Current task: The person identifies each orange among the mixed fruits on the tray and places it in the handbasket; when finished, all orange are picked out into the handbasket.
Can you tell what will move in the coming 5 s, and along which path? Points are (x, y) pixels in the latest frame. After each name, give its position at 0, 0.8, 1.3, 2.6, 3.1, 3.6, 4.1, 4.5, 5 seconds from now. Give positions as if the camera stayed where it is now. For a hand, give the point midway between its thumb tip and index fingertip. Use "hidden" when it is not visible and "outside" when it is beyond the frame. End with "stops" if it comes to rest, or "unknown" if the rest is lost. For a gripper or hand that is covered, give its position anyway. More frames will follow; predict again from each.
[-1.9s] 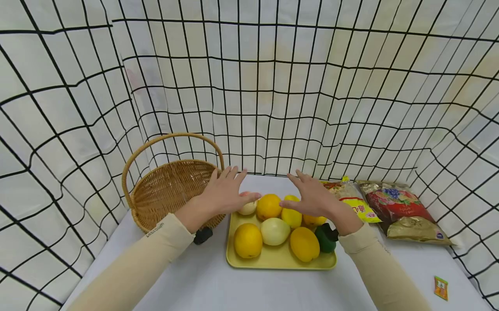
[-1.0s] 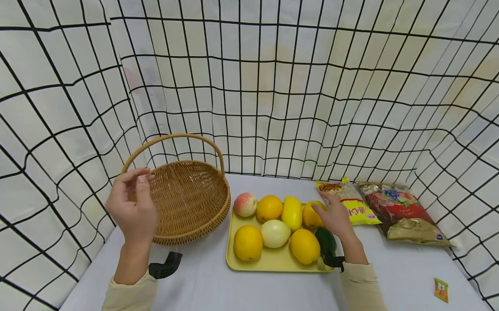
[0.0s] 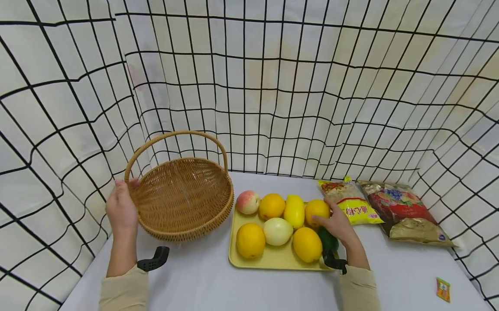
orange: (317, 213) (323, 209) (314, 198) (247, 198) (228, 194) (204, 199) (192, 205) (185, 214) (181, 220)
left hand: (121, 179) (129, 189) (131, 189) (134, 188) stops
right hand: (308, 206) (313, 202) (306, 191) (238, 193) (218, 189) (192, 194) (179, 200) (172, 209) (169, 216)

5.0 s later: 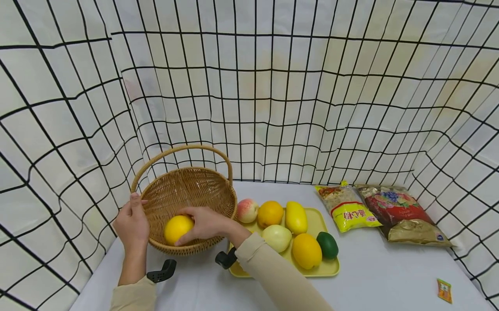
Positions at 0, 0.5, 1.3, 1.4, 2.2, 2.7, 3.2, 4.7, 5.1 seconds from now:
orange: (242, 245) (242, 245) (242, 245) (242, 245) (242, 245) (242, 245) (245, 248) (246, 232) (242, 214)
right hand: (167, 227) (170, 227) (196, 217) (201, 218) (238, 226) (243, 231) (238, 241) (235, 224) (229, 209)

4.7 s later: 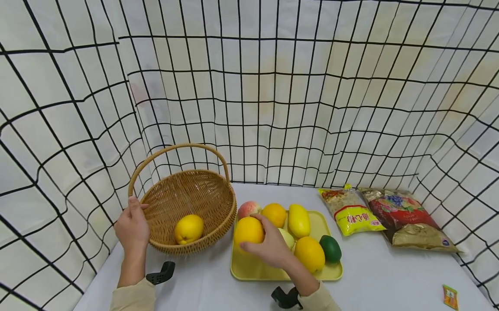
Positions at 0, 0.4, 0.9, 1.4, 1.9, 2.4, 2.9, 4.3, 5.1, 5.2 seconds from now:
orange: (249, 233) (245, 216) (227, 206) (213, 202) (205, 205) (203, 210) (206, 216) (198, 201) stops
right hand: (237, 226) (232, 211) (216, 201) (202, 198) (193, 202) (192, 205) (193, 209) (210, 213) (247, 219) (251, 220)

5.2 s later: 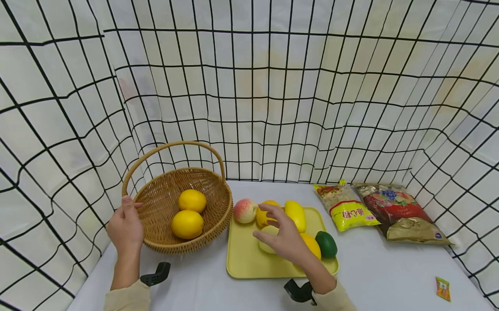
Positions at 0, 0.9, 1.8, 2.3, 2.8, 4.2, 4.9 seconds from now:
orange: (311, 245) (311, 245) (311, 245) (302, 250) (299, 250) (302, 243) (287, 228)
right hand: (246, 218) (288, 229) (305, 234) (297, 239) (290, 243) (292, 233) (279, 221)

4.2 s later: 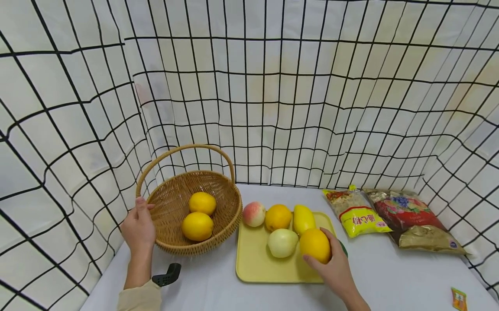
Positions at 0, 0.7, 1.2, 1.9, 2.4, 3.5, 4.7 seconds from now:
orange: (315, 246) (300, 230) (287, 223) (271, 211) (261, 203) (234, 207) (204, 218)
right hand: (302, 237) (288, 225) (273, 218) (259, 207) (249, 200) (224, 204) (191, 214)

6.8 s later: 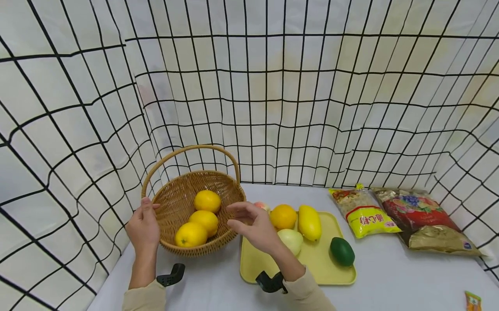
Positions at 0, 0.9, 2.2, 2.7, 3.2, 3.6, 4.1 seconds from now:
orange: (283, 217) (283, 217) (280, 218) (280, 217) (282, 213) (279, 204) (271, 200)
right hand: (220, 214) (250, 203) (268, 212) (270, 213) (271, 208) (269, 199) (261, 194)

